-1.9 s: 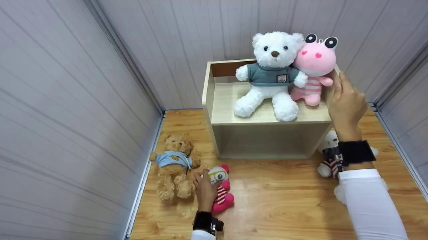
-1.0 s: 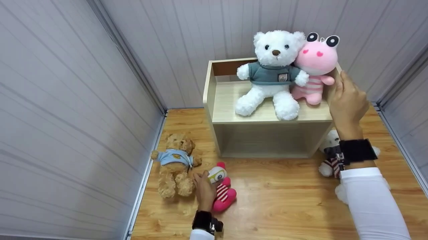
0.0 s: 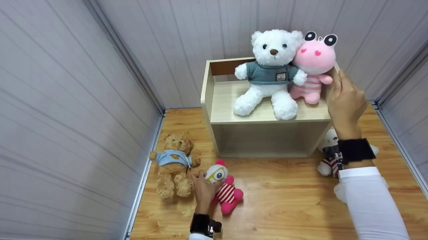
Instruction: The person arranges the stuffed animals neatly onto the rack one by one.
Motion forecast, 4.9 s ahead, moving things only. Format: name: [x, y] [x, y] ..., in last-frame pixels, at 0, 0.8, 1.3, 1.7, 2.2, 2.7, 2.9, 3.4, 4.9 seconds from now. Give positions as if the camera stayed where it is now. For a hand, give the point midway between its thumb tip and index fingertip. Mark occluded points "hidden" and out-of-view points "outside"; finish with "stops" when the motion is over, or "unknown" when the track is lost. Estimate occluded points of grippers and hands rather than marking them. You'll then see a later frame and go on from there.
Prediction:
white and pink panda plush with yellow glasses: [221, 183] [222, 175] [221, 163] [219, 153] [217, 143] [216, 130] [218, 124] [221, 114] [223, 86]
left hand: [214, 177] [213, 168] [211, 159] [208, 150] [205, 141] [206, 130] [207, 124] [210, 113] [214, 88]

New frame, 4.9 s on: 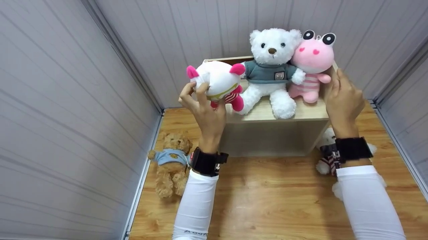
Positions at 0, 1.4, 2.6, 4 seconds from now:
white and pink panda plush with yellow glasses: [221, 85] [224, 78] [225, 75] [225, 75]
left hand: [212, 87] [216, 82] [221, 76] [224, 77]

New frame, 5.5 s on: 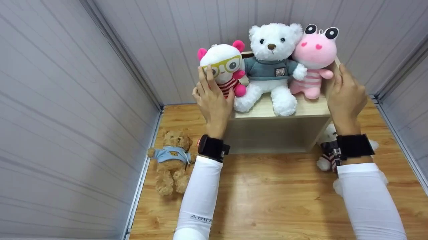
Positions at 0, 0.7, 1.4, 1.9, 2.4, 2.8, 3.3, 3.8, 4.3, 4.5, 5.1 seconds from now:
left hand: [219, 76] [216, 91] [211, 101] [192, 113] [166, 135] [167, 146] [170, 155] [169, 160] [168, 165] stops

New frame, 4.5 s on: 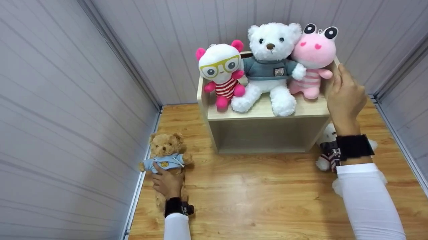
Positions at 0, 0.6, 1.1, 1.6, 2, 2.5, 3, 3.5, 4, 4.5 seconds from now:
brown teddy bear in blue shirt: [167, 169] [167, 169] [167, 170] [166, 172] [166, 172] [167, 173] [172, 174] [177, 176] [186, 177] [192, 178]
left hand: [166, 166] [166, 167] [164, 167] [163, 168] [163, 169] [163, 171] [169, 171] [174, 172] [184, 173] [189, 172]

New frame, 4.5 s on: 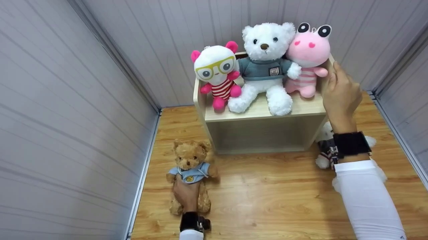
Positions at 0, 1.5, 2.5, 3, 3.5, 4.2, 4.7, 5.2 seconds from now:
brown teddy bear in blue shirt: [191, 179] [209, 178] [222, 174] [227, 171] [233, 169] [234, 161] [234, 155] [234, 149]
left hand: [189, 174] [209, 173] [221, 168] unknown

